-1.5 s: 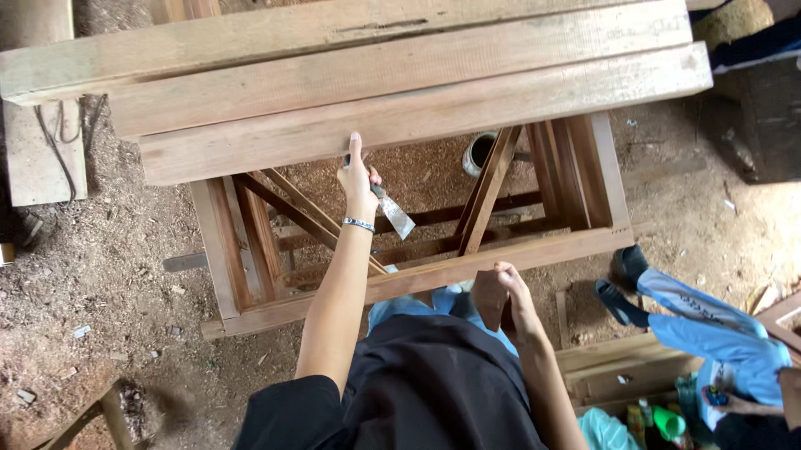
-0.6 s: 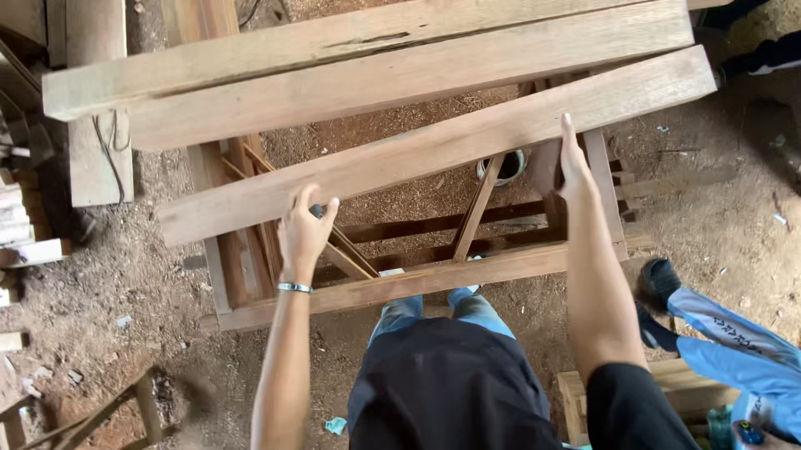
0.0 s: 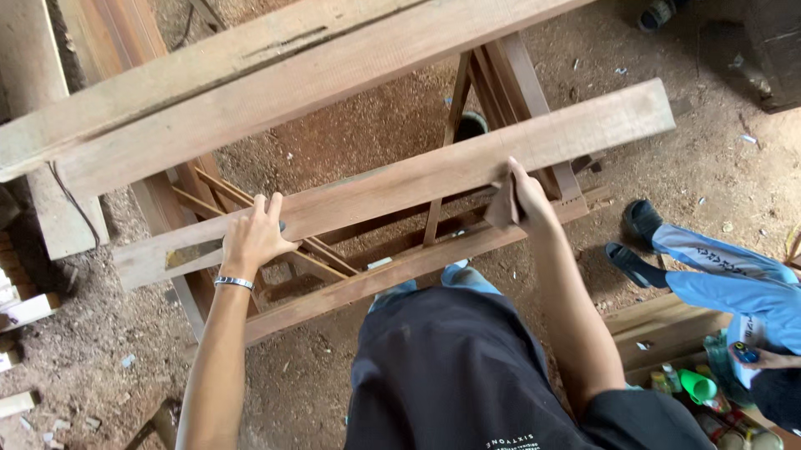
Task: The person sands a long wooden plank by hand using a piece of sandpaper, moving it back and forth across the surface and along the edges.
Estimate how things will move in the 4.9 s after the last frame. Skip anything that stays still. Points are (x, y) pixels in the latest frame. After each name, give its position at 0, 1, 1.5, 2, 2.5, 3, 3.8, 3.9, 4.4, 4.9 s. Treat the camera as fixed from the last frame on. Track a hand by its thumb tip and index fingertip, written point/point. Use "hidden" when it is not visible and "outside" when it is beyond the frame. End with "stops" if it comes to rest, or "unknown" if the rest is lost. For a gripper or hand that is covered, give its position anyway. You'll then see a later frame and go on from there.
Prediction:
long wooden plank: (407, 184) (397, 229) (397, 229) (397, 229) (397, 229) (397, 229) (397, 229) (397, 229) (431, 216) (436, 212)
folded piece of sandpaper: (504, 202) (400, 237) (340, 247) (393, 196) (407, 204) (434, 214) (391, 210) (395, 215) (428, 217) (480, 204)
putty knife with black and orange handle: (219, 245) (342, 256) (288, 267) (163, 300) (172, 245) (191, 155) (189, 124) stops
left hand: (296, 247)/(273, 195) (369, 253)/(345, 229) (302, 253)/(306, 265) (210, 244)/(201, 255) (187, 212)/(170, 207) (228, 144)/(241, 122) (326, 167)/(322, 150) (364, 218)/(356, 195) (393, 252)/(370, 228) (391, 242)/(375, 220)
right hand: (513, 157)/(492, 176) (415, 218)/(407, 209) (358, 228)/(356, 210) (406, 213)/(395, 189) (406, 231)/(406, 203) (431, 243)/(431, 215) (377, 236)/(384, 202) (394, 247)/(396, 213) (439, 247)/(426, 215) (483, 230)/(477, 202)

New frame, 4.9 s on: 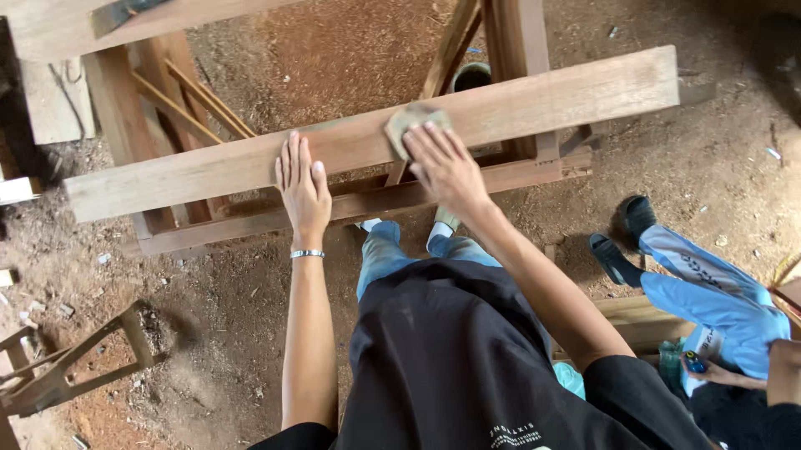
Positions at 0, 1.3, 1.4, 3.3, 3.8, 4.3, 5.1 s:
long wooden plank: (379, 138) (379, 130) (378, 130) (399, 140) stops
folded piece of sandpaper: (417, 131) (400, 134) (398, 134) (463, 150) (471, 145) (466, 149) (462, 169)
putty knife with black and orange handle: (133, 6) (133, 6) (133, 6) hidden hidden (318, 44) (453, 128)
right hand: (417, 161)/(414, 129) (394, 171)/(389, 135) (394, 171)/(390, 135) (448, 183)/(457, 150) (452, 173)/(465, 142) (445, 179)/(457, 145) (439, 200)/(440, 166)

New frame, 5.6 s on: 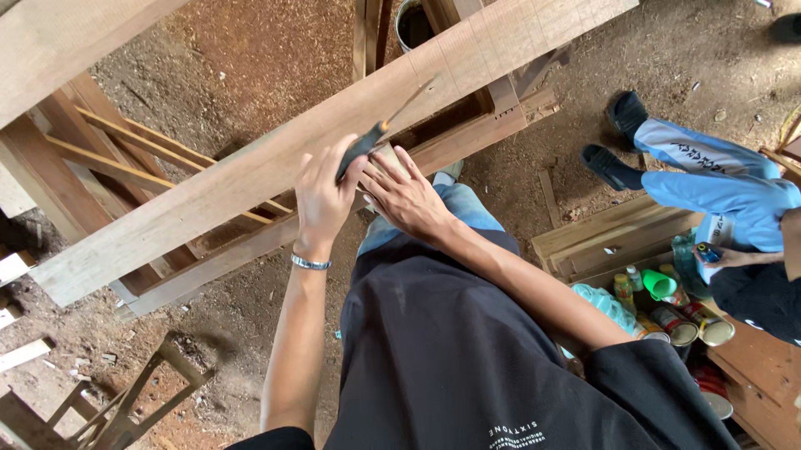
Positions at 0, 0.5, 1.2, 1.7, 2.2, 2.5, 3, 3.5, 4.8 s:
folded piece of sandpaper: (386, 162) (382, 170) (508, 44) (464, 59) (360, 109) outside outside (554, 7) (364, 132)
putty knife with black and orange handle: (382, 126) (378, 138) (212, 137) (202, 167) (220, 179) (381, 150) (389, 127) (388, 156) (242, 175)
left hand: (363, 162)/(352, 141) (358, 162)/(350, 141) (243, 180)/(229, 164) (238, 210)/(222, 190) (250, 218)/(244, 197) (371, 190)/(354, 164) (391, 168)/(374, 141) (393, 190)/(375, 162) (268, 216)/(249, 193)
right hand: (369, 203)/(361, 173) (368, 205)/(355, 175) (479, 94)/(486, 53) (461, 101)/(457, 60) (379, 137)/(358, 105) (539, 32)/outside (521, 35)/outside (526, 40)/(538, 0) (380, 158)/(364, 128)

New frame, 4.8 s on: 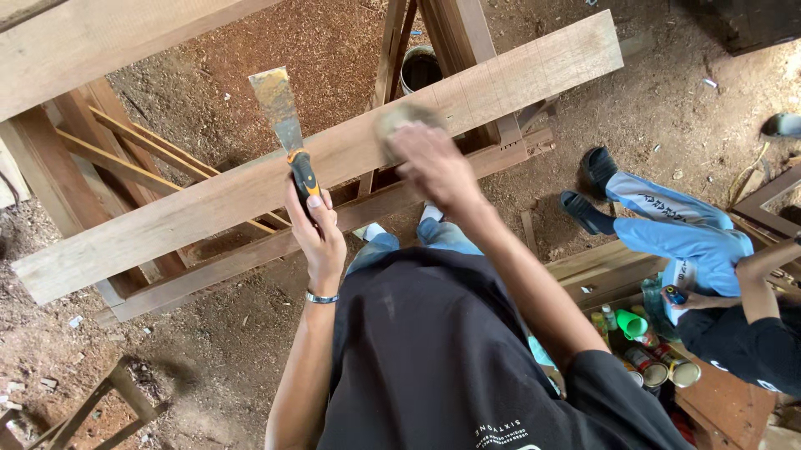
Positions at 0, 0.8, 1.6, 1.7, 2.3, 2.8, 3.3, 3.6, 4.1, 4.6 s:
folded piece of sandpaper: (408, 131) (569, 59) (565, 56) (535, 68) (548, 53) (383, 135) (496, 98) stops
putty knife with black and orange handle: (295, 151) (458, 147) (411, 134) (374, 133) (278, 171) (210, 223) (185, 259) (195, 268) (235, 252) (76, 297)
left hand: (315, 196)/(297, 171) (443, 184)/(438, 153) (408, 179)/(396, 153) (380, 179)/(364, 156) (304, 210)/(280, 192) (242, 255)/(216, 241) (223, 285)/(190, 275) (227, 284)/(194, 276) (241, 278)/(220, 263) (132, 310)/(101, 306)
right hand: (420, 158)/(408, 127) (528, 89)/(555, 53) (522, 88)/(548, 53) (500, 104)/(506, 73) (506, 85)/(540, 46) (378, 170)/(378, 130) (463, 117)/(496, 78) (463, 115)/(500, 77) (463, 115)/(498, 75) (457, 115)/(490, 80)

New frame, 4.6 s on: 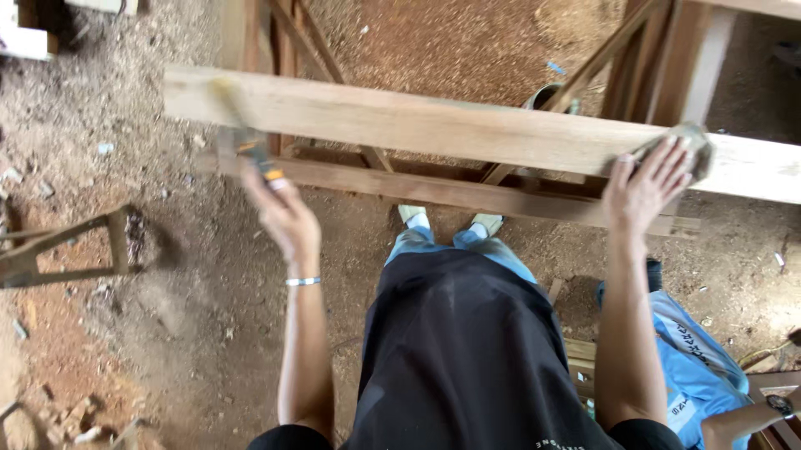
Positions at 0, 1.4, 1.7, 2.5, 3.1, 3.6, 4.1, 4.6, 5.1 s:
long wooden plank: (476, 131) (476, 131) (488, 151) (479, 136) (482, 133) (497, 134) (487, 130) (492, 127) (483, 123)
folded piece of sandpaper: (676, 154) (631, 149) (568, 96) (618, 111) (714, 115) outside outside outside (796, 156)
putty knife with black and orange handle: (248, 140) outside stops
left hand: (279, 178)/(250, 161) (387, 101)/(376, 68) (401, 144)/(394, 108) (444, 114)/(441, 94) (492, 106)/(486, 94) (496, 107)/(489, 98) (494, 103)/(488, 97) stops
right hand: (631, 153)/(677, 137) (589, 157)/(621, 131) (527, 121)/(553, 87) (574, 139)/(597, 108) (660, 142)/(695, 110) (781, 151)/outside (772, 165)/(789, 138) (773, 169)/(790, 143) (754, 178)/(782, 150)

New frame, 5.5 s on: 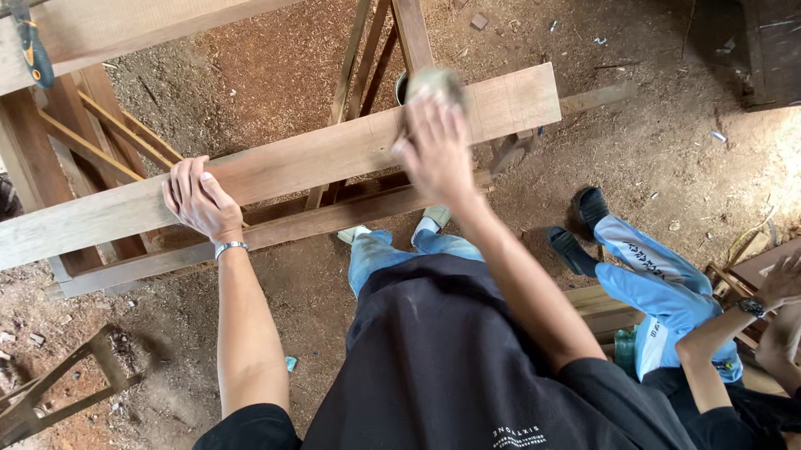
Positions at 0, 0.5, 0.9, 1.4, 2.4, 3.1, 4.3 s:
folded piece of sandpaper: (434, 95) (366, 129) (477, 112) (515, 123) (525, 96) (535, 89) (422, 137)
right hand: (407, 141)/(425, 94) (374, 176)/(359, 143) (456, 151)/(459, 120) (553, 120)/(528, 107) (500, 130)/(516, 92) (496, 126)/(512, 88) (412, 180)/(409, 141)

